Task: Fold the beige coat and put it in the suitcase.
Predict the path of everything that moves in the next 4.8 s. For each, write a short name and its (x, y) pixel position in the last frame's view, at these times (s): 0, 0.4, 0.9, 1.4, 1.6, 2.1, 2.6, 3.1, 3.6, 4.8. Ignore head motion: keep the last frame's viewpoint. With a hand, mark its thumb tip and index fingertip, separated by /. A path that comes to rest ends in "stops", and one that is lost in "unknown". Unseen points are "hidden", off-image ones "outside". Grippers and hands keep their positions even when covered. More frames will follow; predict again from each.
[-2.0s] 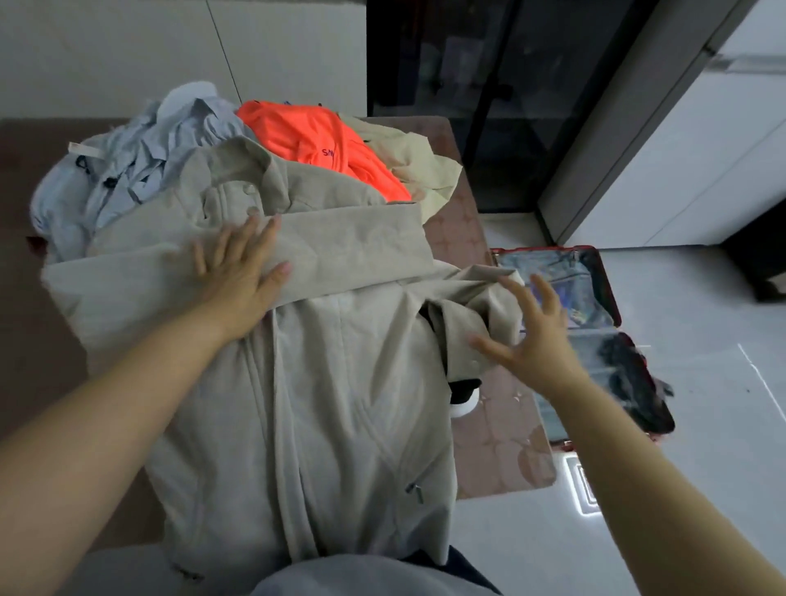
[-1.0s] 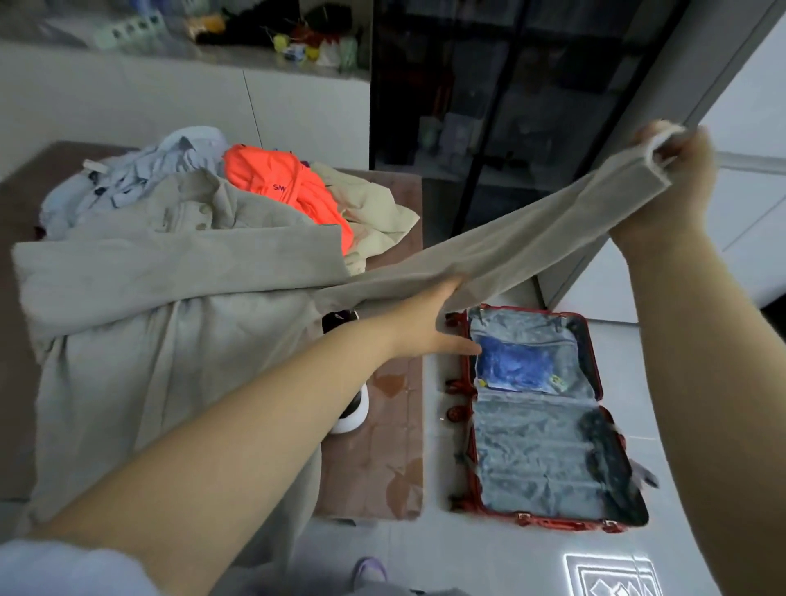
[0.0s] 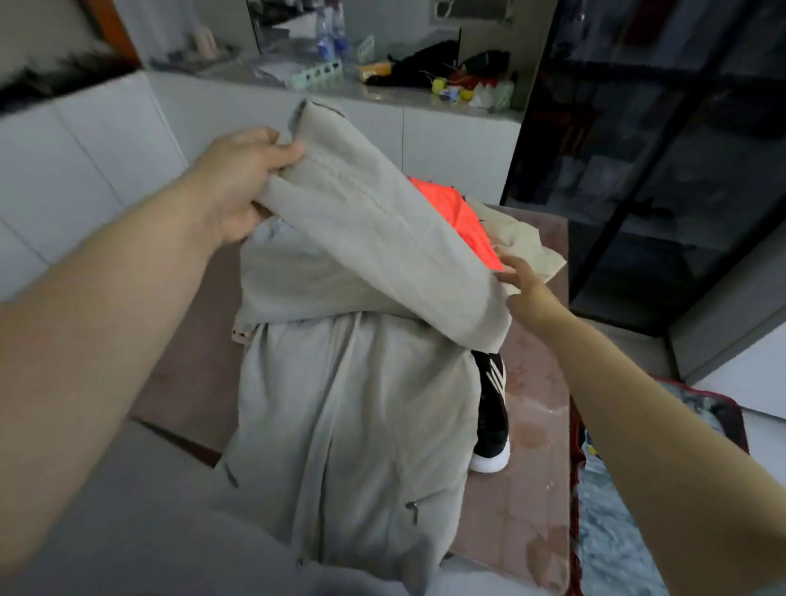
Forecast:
beige coat: (350, 338) (350, 350) (352, 338) (350, 351) (350, 351) (357, 357) (345, 382) (341, 387) (339, 349) (371, 308)
left hand: (308, 147)/(289, 153) (220, 271)/(227, 270) (284, 271)/(276, 238) (286, 337)/(279, 300) (277, 417)/(283, 369) (242, 494)/(233, 467) (189, 512)/(191, 522) (168, 563)/(177, 553) (174, 355)/(189, 343) (289, 250)/(276, 222)
right hand: (513, 301)/(499, 260) (496, 271)/(503, 278) (434, 275)/(456, 255) (416, 370)/(439, 334) (403, 429)/(433, 379) (431, 541)/(441, 541) (438, 566)/(489, 554) (465, 588)/(499, 575) (481, 363)/(485, 368) (487, 249)/(487, 258)

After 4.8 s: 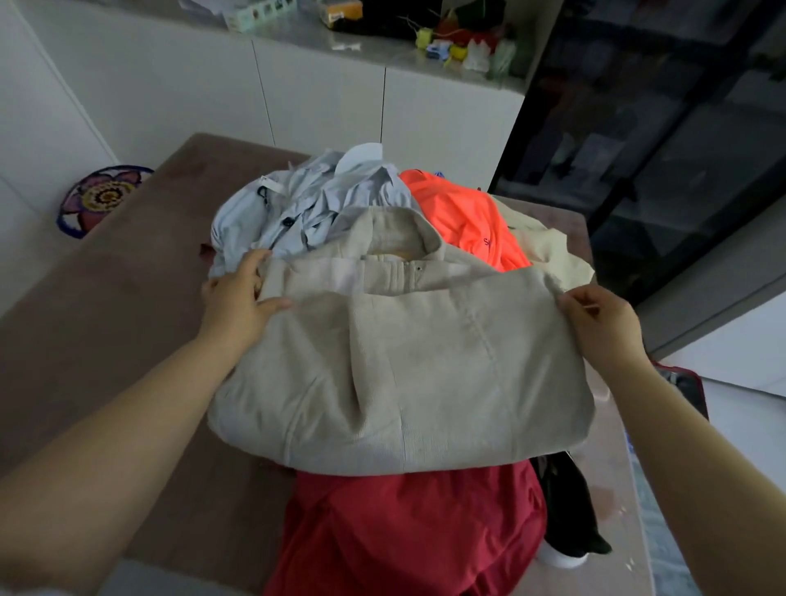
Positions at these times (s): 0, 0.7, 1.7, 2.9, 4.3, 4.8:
beige coat: (399, 356) (391, 335) (391, 326) (379, 332) (324, 334) (312, 334)
left hand: (291, 295)/(268, 255) (269, 252)/(248, 241) (344, 265)/(328, 221) (493, 359)/(493, 310) (257, 294)/(262, 303) (267, 411)/(297, 362)
right hand: (561, 295)/(557, 303) (533, 272)/(540, 278) (451, 305)/(467, 265) (522, 363)/(534, 369) (287, 392)/(307, 321) (350, 458)/(299, 385)

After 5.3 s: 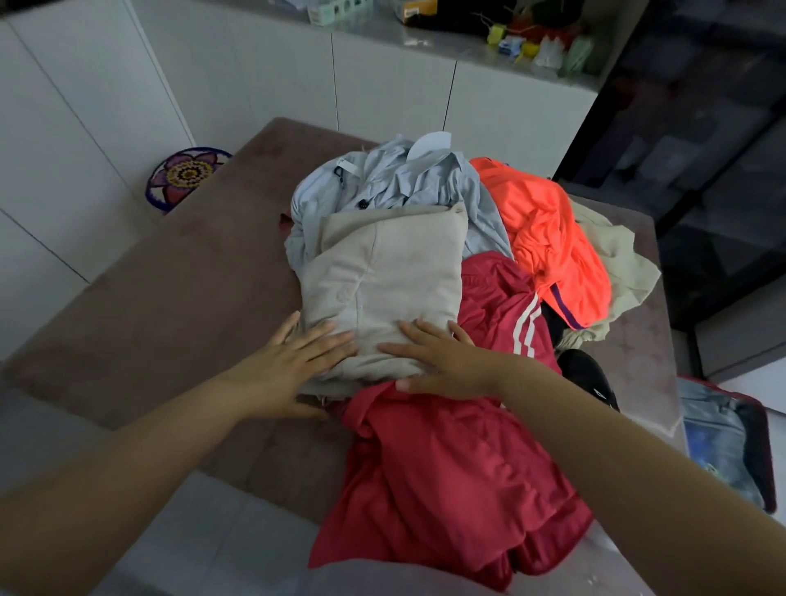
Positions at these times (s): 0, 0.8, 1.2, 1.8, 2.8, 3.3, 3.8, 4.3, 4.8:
beige coat: (383, 292) (387, 290) (421, 272) (439, 331) (445, 334) (428, 325) (734, 411) outside outside
left hand: (329, 412)/(353, 342) (317, 337)/(361, 321) (348, 290)/(399, 259) (414, 316)/(411, 305) (462, 296)/(459, 259) (443, 285)/(434, 248) outside/(749, 357) outside outside
right hand: (394, 381)/(376, 343) (356, 389)/(382, 323) (459, 350)/(453, 296) (487, 307)/(491, 320) (487, 298)/(532, 300) (475, 295)/(513, 286) outside outside outside

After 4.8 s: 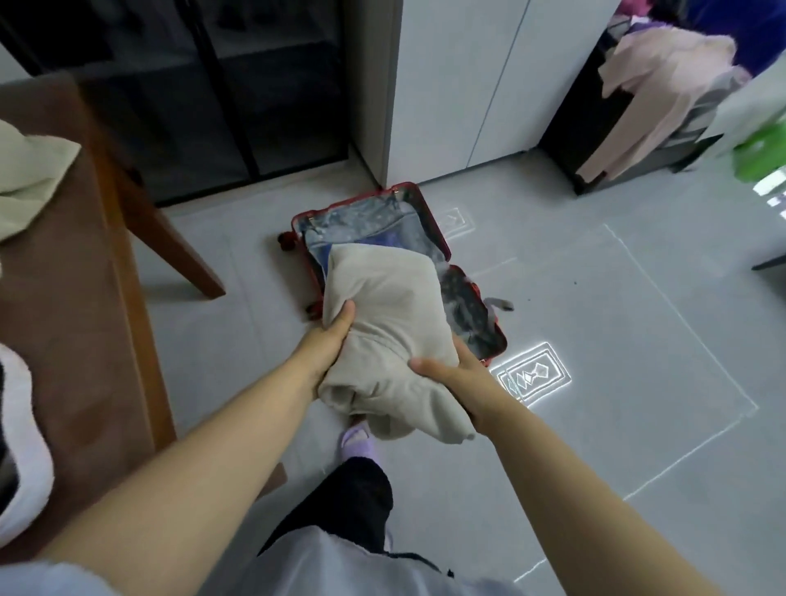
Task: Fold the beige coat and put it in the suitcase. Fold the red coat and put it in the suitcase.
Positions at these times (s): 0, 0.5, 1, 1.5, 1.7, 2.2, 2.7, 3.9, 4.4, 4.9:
beige coat: (391, 334) (377, 316) (385, 317) (372, 322) (374, 320) (376, 317) stops
left hand: (353, 296)/(353, 319) (347, 316)/(355, 337) (380, 326)/(389, 333) (376, 328)/(387, 342) (377, 318)/(370, 311) (385, 335)/(368, 311) (382, 329)/(361, 309) outside outside outside
right hand: (409, 360)/(424, 328) (410, 306)/(413, 317) (408, 302)/(411, 296) (391, 306)/(392, 302) (391, 305)/(398, 301) (385, 334)/(384, 305) (385, 333)/(383, 305) outside outside outside

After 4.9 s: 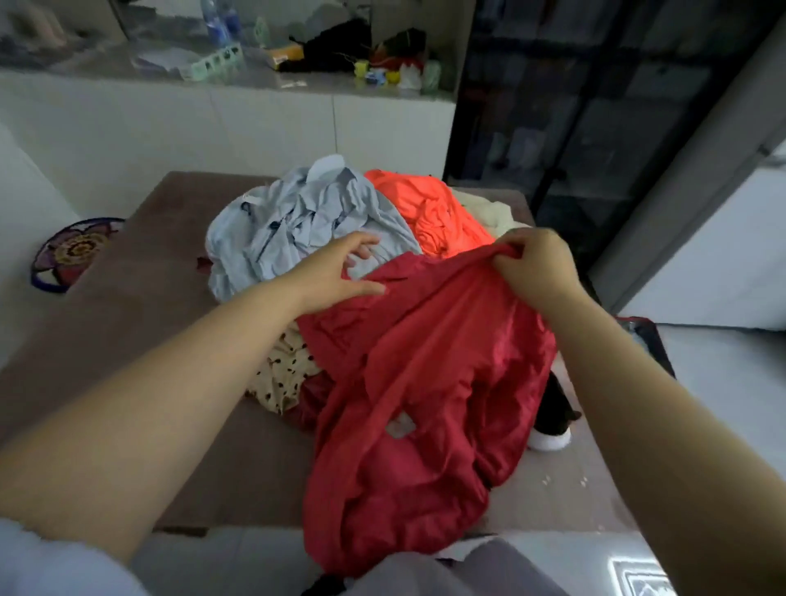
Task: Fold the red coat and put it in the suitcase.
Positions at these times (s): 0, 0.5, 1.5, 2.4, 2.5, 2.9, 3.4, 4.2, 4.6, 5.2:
red coat with white stripes: (424, 381) (460, 386) (388, 320) (429, 312) (441, 287) (462, 207) (423, 286) (396, 261) (379, 265) (395, 255)
left hand: (385, 289)/(381, 241) (417, 343)/(429, 331) (347, 149)/(333, 135) (373, 170)/(369, 177) (388, 106)/(379, 120) outside (369, 170)/(349, 135) (242, 105)/(265, 92) (294, 145)/(287, 110) (363, 317)/(382, 276)
right hand: (499, 258)/(490, 257) (643, 287)/(622, 308) (388, 252)/(393, 207) (536, 221)/(546, 211) (580, 223)/(592, 165) (647, 83)/outside (479, 184)/(503, 152) (455, 230)/(469, 200) (422, 204)/(456, 169) (473, 319)/(454, 302)

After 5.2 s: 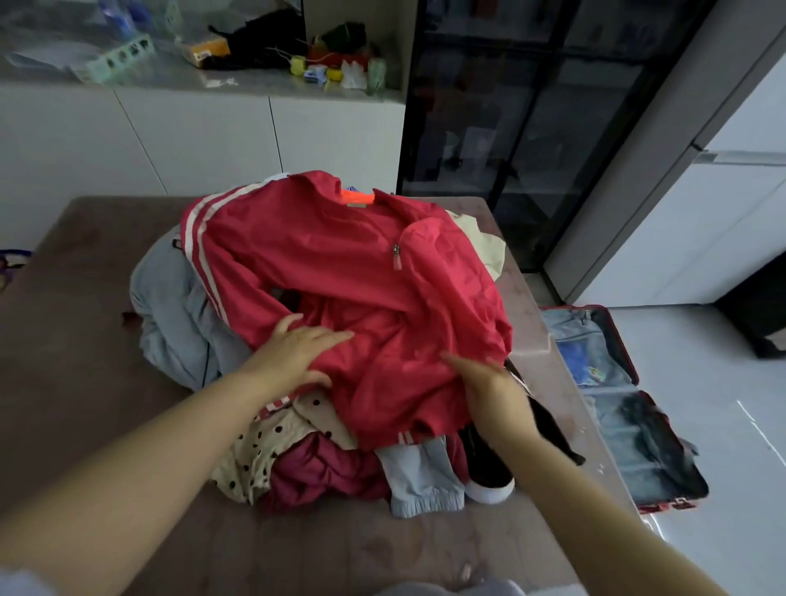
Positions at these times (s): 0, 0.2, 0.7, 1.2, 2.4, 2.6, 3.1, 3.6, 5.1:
red coat with white stripes: (368, 301) (368, 292) (338, 342) (343, 360) (336, 370) (336, 370) (370, 367) (356, 369) (384, 383)
left hand: (338, 374)/(354, 322) (319, 322)/(331, 289) (219, 371)/(245, 349) (221, 488)/(245, 404) (375, 402)/(408, 372) (448, 400)/(466, 348) (531, 319)/(516, 268) (456, 260)/(439, 254) (582, 410)/(595, 366)
right hand: (466, 371)/(441, 350) (534, 308)/(515, 281) (449, 325)/(442, 321) (387, 569)/(406, 493) (457, 445)/(458, 437) (524, 383)/(533, 365) (524, 274)/(523, 271) (492, 309)/(483, 314) (617, 377)/(600, 380)

